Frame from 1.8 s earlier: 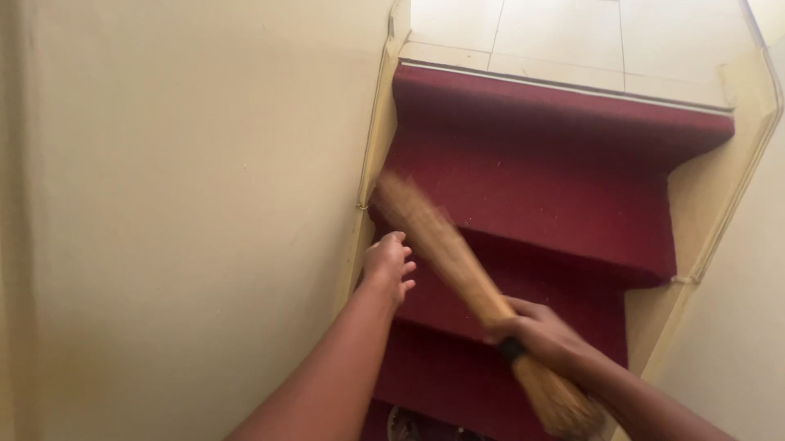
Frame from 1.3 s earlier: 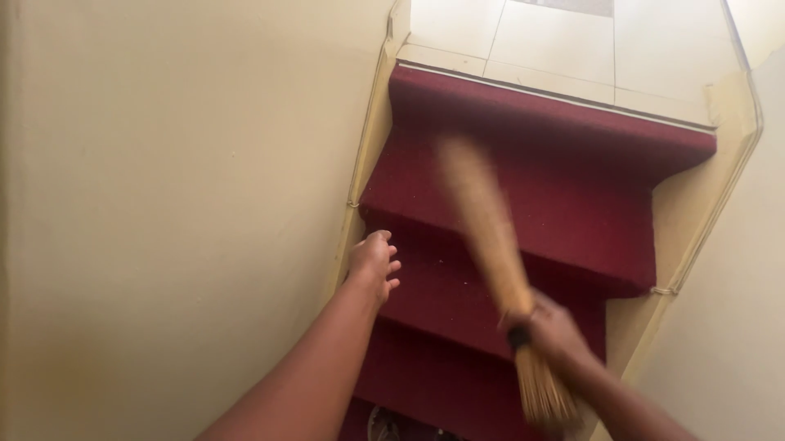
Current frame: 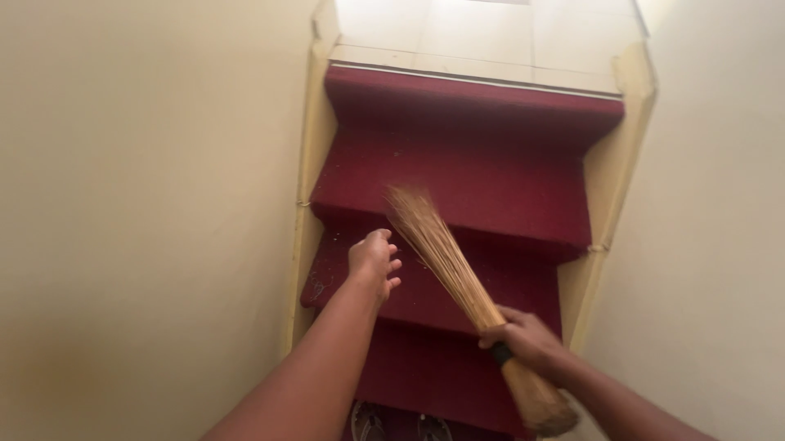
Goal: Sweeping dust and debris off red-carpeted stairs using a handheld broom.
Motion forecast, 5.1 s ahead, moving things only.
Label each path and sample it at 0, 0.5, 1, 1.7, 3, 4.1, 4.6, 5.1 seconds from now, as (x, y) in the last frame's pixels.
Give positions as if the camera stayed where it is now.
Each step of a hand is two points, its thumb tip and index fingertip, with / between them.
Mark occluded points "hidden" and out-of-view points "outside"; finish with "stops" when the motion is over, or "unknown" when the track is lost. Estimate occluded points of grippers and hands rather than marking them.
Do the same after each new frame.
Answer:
straw hand broom: (478, 306) (477, 248) (482, 208) (494, 220) (482, 248) (470, 256) (477, 272) (423, 266)
left hand: (383, 235)/(382, 237) (372, 231)/(371, 234) (350, 224)/(351, 228) (341, 221)/(343, 225) (314, 226)/(320, 226) (333, 222)/(335, 225) (337, 224)/(345, 225) (336, 229)/(350, 230)
right hand: (493, 328)/(489, 312) (475, 275)/(478, 275) (456, 223)/(467, 227) (484, 248)/(491, 251) (495, 286)/(492, 263) (489, 292)/(483, 273) (489, 309)/(493, 286) (436, 285)/(448, 268)

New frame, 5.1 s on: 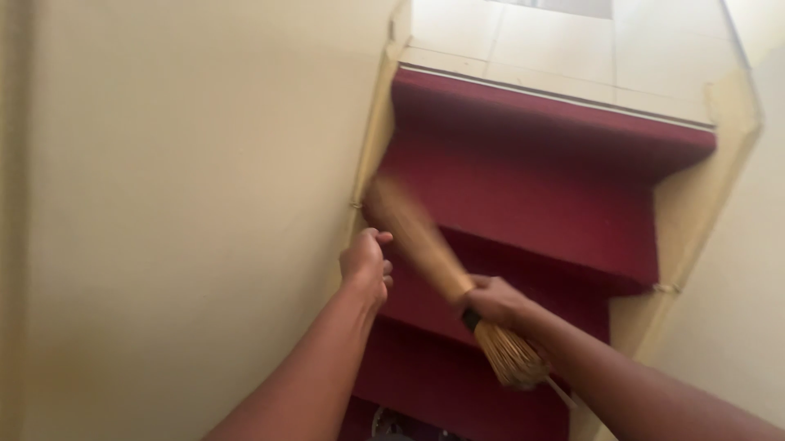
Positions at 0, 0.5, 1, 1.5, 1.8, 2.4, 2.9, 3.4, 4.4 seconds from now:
straw hand broom: (451, 282) (523, 319) (506, 343) (582, 255) (601, 257) (453, 180) (466, 173) (505, 235) (441, 231)
left hand: (372, 235)/(385, 238) (383, 238)/(379, 228) (393, 232)/(389, 227) (392, 232)/(390, 224) (375, 228)/(375, 220) (341, 225)/(345, 223) (358, 225)/(361, 218) stops
right hand: (464, 302)/(475, 286) (519, 342)/(515, 344) (520, 387)/(512, 372) (575, 273)/(582, 285) (565, 275)/(566, 281) (431, 191)/(433, 203) (465, 187)/(470, 184) (506, 253)/(512, 232) (447, 252)/(434, 252)

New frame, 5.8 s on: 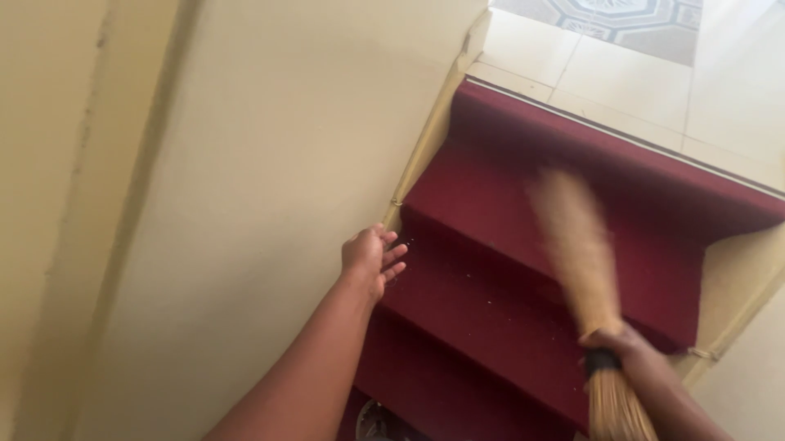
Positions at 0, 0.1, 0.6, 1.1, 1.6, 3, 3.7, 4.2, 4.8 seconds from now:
straw hand broom: (595, 306) (629, 301) (491, 244) (503, 235) (533, 181) (523, 230) (504, 215) (501, 227) (519, 220)
right hand: (587, 339)/(588, 331) (607, 305)/(606, 319) (490, 255)/(491, 258) (510, 249)/(516, 250) (535, 211)/(542, 188) (519, 244)/(526, 250) (505, 214)/(506, 233) (501, 235)/(497, 241) (518, 226)/(517, 236)

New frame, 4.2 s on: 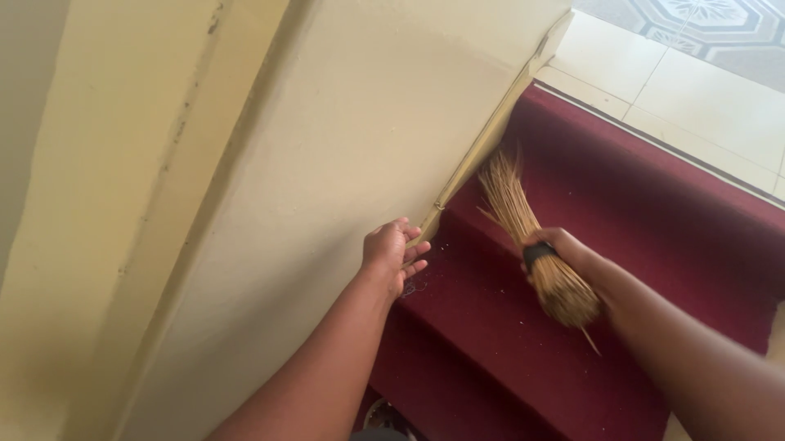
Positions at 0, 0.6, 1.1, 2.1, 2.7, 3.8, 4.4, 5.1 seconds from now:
straw hand broom: (530, 236) (551, 231) (550, 204) (560, 323) (597, 315) (544, 322) (591, 267) (593, 300)
right hand: (530, 244)/(524, 250) (550, 237)/(546, 247) (551, 208)/(546, 219) (584, 358)/(581, 346) (600, 356)/(599, 340) (550, 350)/(562, 341) (568, 253)/(555, 272) (615, 367)/(616, 336)

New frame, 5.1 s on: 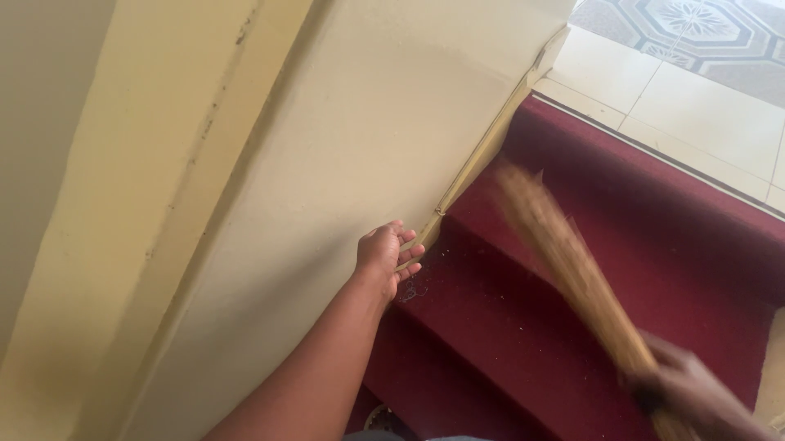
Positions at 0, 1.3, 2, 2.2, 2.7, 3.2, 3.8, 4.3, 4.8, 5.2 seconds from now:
straw hand broom: (599, 306) (566, 348) (584, 349) (614, 281) (616, 331) (594, 361) (578, 396) (544, 372) (704, 388) (620, 378)
left hand: (398, 229)/(401, 224) (400, 231)/(402, 225) (419, 232)/(421, 227) (425, 234)/(426, 228) (443, 224)/(444, 223) (496, 240)/(496, 240) (515, 259)/(514, 259) (517, 266)/(516, 265) (516, 268)/(514, 266) (510, 260)/(509, 260)
right hand: (620, 374)/(622, 342) (615, 412)/(604, 374) (612, 398)/(612, 364) (612, 301)/(611, 294) (620, 380)/(617, 357) (598, 410)/(602, 387) outside/(589, 414) (554, 412)/(548, 381) (681, 401)/(676, 413) (614, 405)/(609, 400)

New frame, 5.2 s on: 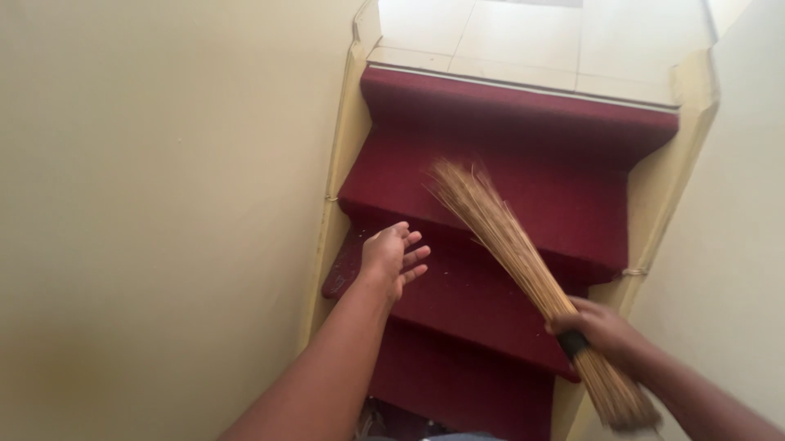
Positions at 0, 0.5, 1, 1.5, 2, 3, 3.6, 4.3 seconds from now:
straw hand broom: (546, 294) (536, 271) (549, 260) (548, 230) (591, 245) (429, 258) (460, 281) (466, 251)
left hand: (401, 228)/(407, 227) (394, 231)/(399, 229) (380, 241)/(391, 227) (359, 240)/(369, 225) (351, 234)/(361, 222) (317, 246)/(328, 234) (329, 243)/(338, 231) (246, 283)/(244, 265)
right hand: (545, 321)/(544, 317) (533, 293)/(534, 298) (537, 276)/(542, 297) (513, 259)/(513, 263) (566, 249)/(556, 257) (427, 276)/(433, 281) (469, 316)/(478, 299) (475, 273)/(481, 267)

